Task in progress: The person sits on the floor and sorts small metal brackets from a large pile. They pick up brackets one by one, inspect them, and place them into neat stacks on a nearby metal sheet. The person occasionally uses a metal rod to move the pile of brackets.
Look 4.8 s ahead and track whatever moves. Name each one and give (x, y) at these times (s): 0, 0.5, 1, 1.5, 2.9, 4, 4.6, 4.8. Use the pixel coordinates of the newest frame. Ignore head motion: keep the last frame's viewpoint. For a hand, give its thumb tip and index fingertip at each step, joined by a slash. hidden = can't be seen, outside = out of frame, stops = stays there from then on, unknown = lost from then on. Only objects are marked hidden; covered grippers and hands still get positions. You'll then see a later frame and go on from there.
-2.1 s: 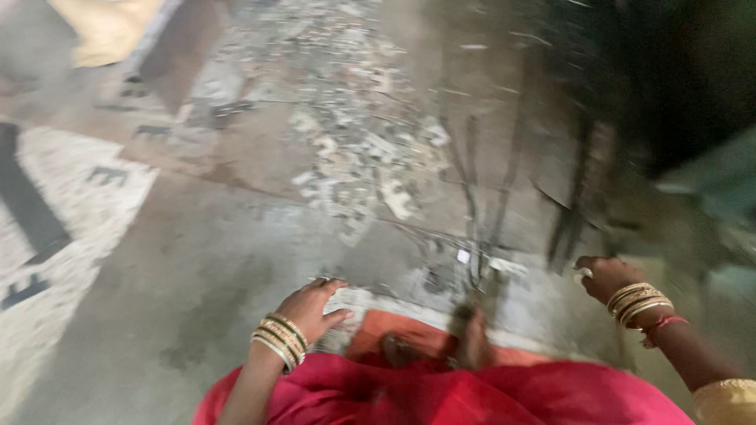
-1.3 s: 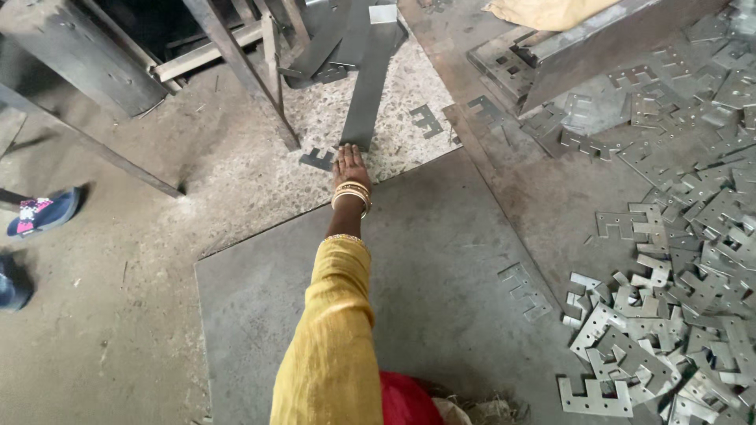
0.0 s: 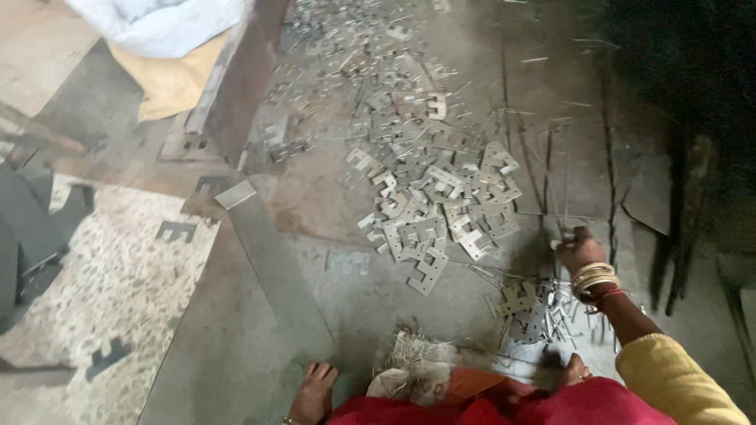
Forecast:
long metal strip with bent ends: (278, 274) (284, 262) (266, 284) (252, 289) (248, 301) (252, 293) (262, 284) (263, 284)
long twisted metal rod: (611, 177) (594, 172) (596, 200) (491, 157) (391, 194) (408, 201) (375, 191) (431, 205)
left hand: (329, 386)/(338, 371) (325, 376)/(340, 354) (350, 374)/(346, 356) (350, 362)/(326, 352) (348, 356)/(328, 350) (341, 362)/(327, 359) (350, 377)/(333, 363) (337, 382)/(331, 370)
right hand: (557, 242)/(572, 229) (581, 254)/(604, 246) (601, 254)/(600, 267) (542, 239)/(541, 219) (498, 240)/(487, 226) (513, 234)/(508, 224) (481, 222)/(476, 212) (548, 241)/(556, 243)

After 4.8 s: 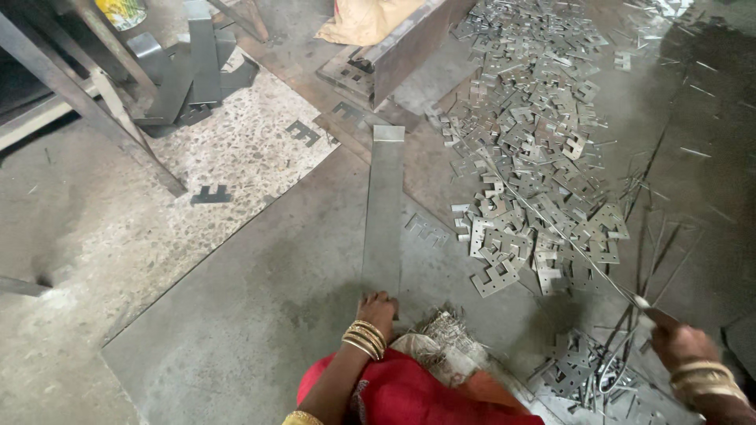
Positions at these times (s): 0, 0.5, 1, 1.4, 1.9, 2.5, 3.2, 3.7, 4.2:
long metal strip with bent ends: (383, 213) (405, 210) (409, 201) (416, 201) stops
long twisted metal rod: (560, 233) (621, 339) (740, 286) (690, 276) stops
thin metal rod with loop handle: (656, 301) (656, 301) (656, 301) (671, 281) (670, 237) (596, 130) (618, 251) (676, 262) (652, 257)
pile of E-shaped metal brackets: (537, 201) (537, 201) (537, 201) (537, 201) (537, 201) (544, 216) (541, 249) (530, 249) (530, 249)
left hand: (393, 326)/(394, 313) (396, 307)/(398, 304) (409, 310)/(414, 308) (412, 307)/(422, 303) (408, 321)/(413, 303) (415, 314)/(411, 291) (424, 316)/(420, 303) (458, 323)/(463, 310) (478, 324)/(476, 324)
right hand: (654, 324)/(657, 331) outside outside (643, 331)/(658, 331) (625, 299)/(636, 296) (575, 189)/(581, 183) (620, 321)/(635, 301) (669, 343)/(698, 329) (533, 258)/(546, 257)

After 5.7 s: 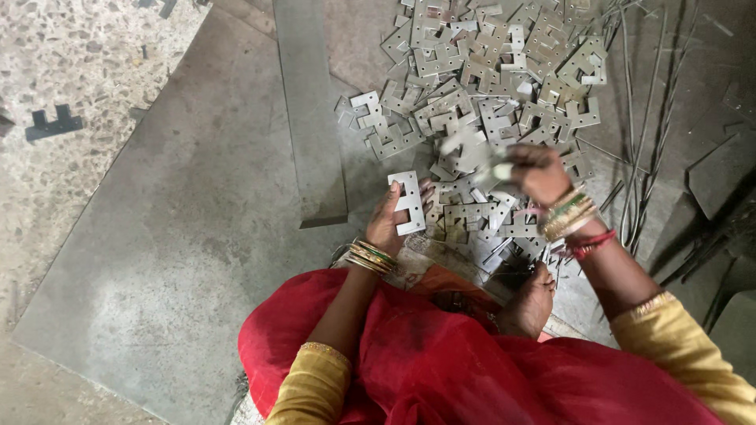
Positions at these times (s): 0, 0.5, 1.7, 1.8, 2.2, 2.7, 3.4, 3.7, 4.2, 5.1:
stack of E-shaped metal brackets: (408, 202) (409, 212) (419, 212) (421, 212) (425, 216) (415, 217) (419, 219) (415, 219) (410, 222) (394, 211)
E-shaped metal bracket: hidden hidden (534, 161) (536, 161) (446, 216) hidden hidden hidden hidden hidden
left hand: (390, 185)/(416, 179) (411, 204)/(405, 194) (425, 200)/(419, 192) (422, 203)/(425, 193) (404, 195)/(427, 199) (416, 200)/(422, 185) (408, 190)/(427, 195) (401, 191)/(424, 195) (397, 193)/(416, 181) (385, 191)/(395, 175)
right hand: (501, 172)/(495, 154) (507, 137)/(520, 131) (541, 178)/(549, 158) (548, 178)/(558, 154) (519, 181)/(513, 168) (551, 148)/(521, 141) (486, 233)/(470, 197) (491, 215)/(479, 199) (480, 174)/(477, 139) (476, 207)/(451, 198)

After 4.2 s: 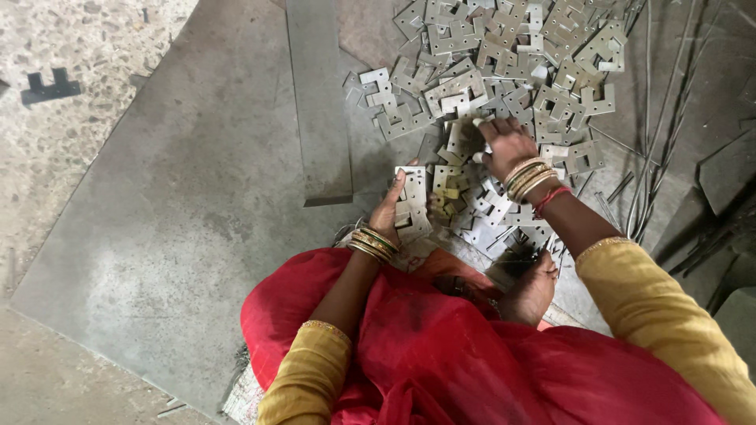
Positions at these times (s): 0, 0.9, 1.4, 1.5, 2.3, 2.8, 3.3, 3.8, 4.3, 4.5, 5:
stack of E-shaped metal brackets: (412, 202) (397, 190) (418, 194) (420, 194) (423, 192) (418, 194) (417, 197) (419, 191) (419, 191) (415, 195) (416, 197)
E-shaped metal bracket: hidden hidden (478, 170) (479, 170) (491, 163) (459, 189) hidden hidden hidden hidden hidden
left hand: (401, 172)/(419, 160) (389, 169)/(398, 153) (389, 161)/(415, 163) (395, 163)/(419, 165) (425, 181)/(395, 179) (432, 193)/(422, 161) (390, 163)/(427, 169) (388, 160)/(435, 169) (390, 161)/(434, 166) (393, 169)/(425, 171) (391, 168)/(413, 170)
right hand: (483, 156)/(483, 120) (478, 189)/(453, 180) (513, 187)/(490, 177) (518, 210)/(493, 189) (525, 174)/(527, 168) (468, 193)/(461, 181) (472, 200)/(455, 209) (498, 185)/(499, 162) (496, 179)/(492, 152) (490, 182)/(469, 163) (483, 186)/(475, 171)

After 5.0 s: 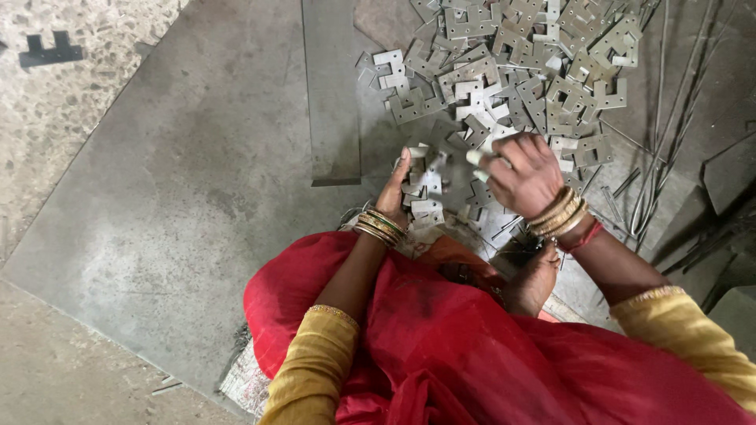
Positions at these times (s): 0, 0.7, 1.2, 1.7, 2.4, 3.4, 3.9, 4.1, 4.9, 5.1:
stack of E-shaped metal brackets: (423, 185) (413, 184) (415, 186) (419, 185) (415, 184) (418, 187) (423, 194) (433, 201) (418, 188) (415, 191)
left hand: (400, 154)/(422, 158) (407, 163)/(424, 165) (408, 164)/(426, 171) (414, 163)/(431, 166) (406, 156)/(430, 163) (425, 170)/(430, 167) (419, 162)/(437, 169) (425, 177)/(439, 185) (411, 165)/(424, 168) (404, 160)/(420, 167)
right hand: (492, 177)/(485, 161) (492, 156)/(483, 123) (492, 169)/(481, 152) (492, 191)/(484, 167) (494, 182)/(473, 166) (519, 187)/(517, 176) (508, 171)/(479, 152) (490, 110)/(483, 86) (472, 131)/(492, 96) (485, 117)/(486, 68)

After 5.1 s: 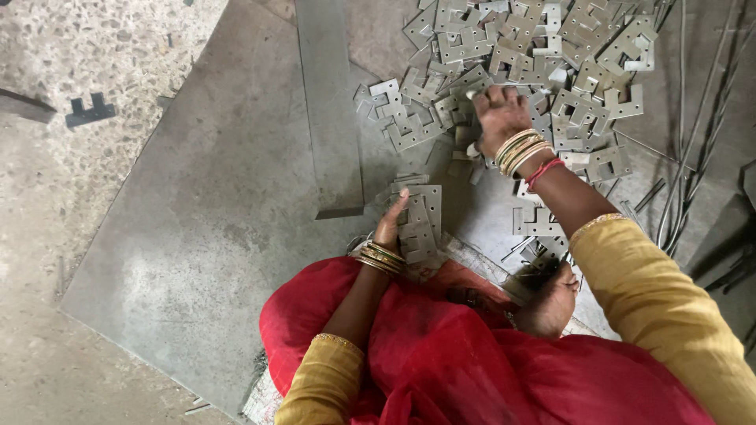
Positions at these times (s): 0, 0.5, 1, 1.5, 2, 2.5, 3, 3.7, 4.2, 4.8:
stack of E-shaped metal brackets: (418, 218) (417, 208) (418, 213) (421, 215) (426, 213) (404, 217) (413, 208) (418, 214) (417, 204) (421, 202)
left hand: (404, 191)/(423, 195) (410, 194)/(421, 189) (405, 198)/(416, 192) (417, 202)/(419, 190) (411, 197)/(425, 194) (386, 193)/(409, 193) (406, 196)/(420, 192) (391, 184)/(415, 181) (405, 194)/(420, 192) (411, 192)/(421, 188)
right hand: (483, 142)/(479, 97) (476, 189)/(469, 169) (526, 155)/(553, 111) (534, 165)/(547, 124) (489, 188)/(488, 154) (487, 109)/(464, 89) (478, 137)/(510, 104) (440, 175)/(444, 174) (501, 115)/(477, 79) (449, 112)/(450, 85)

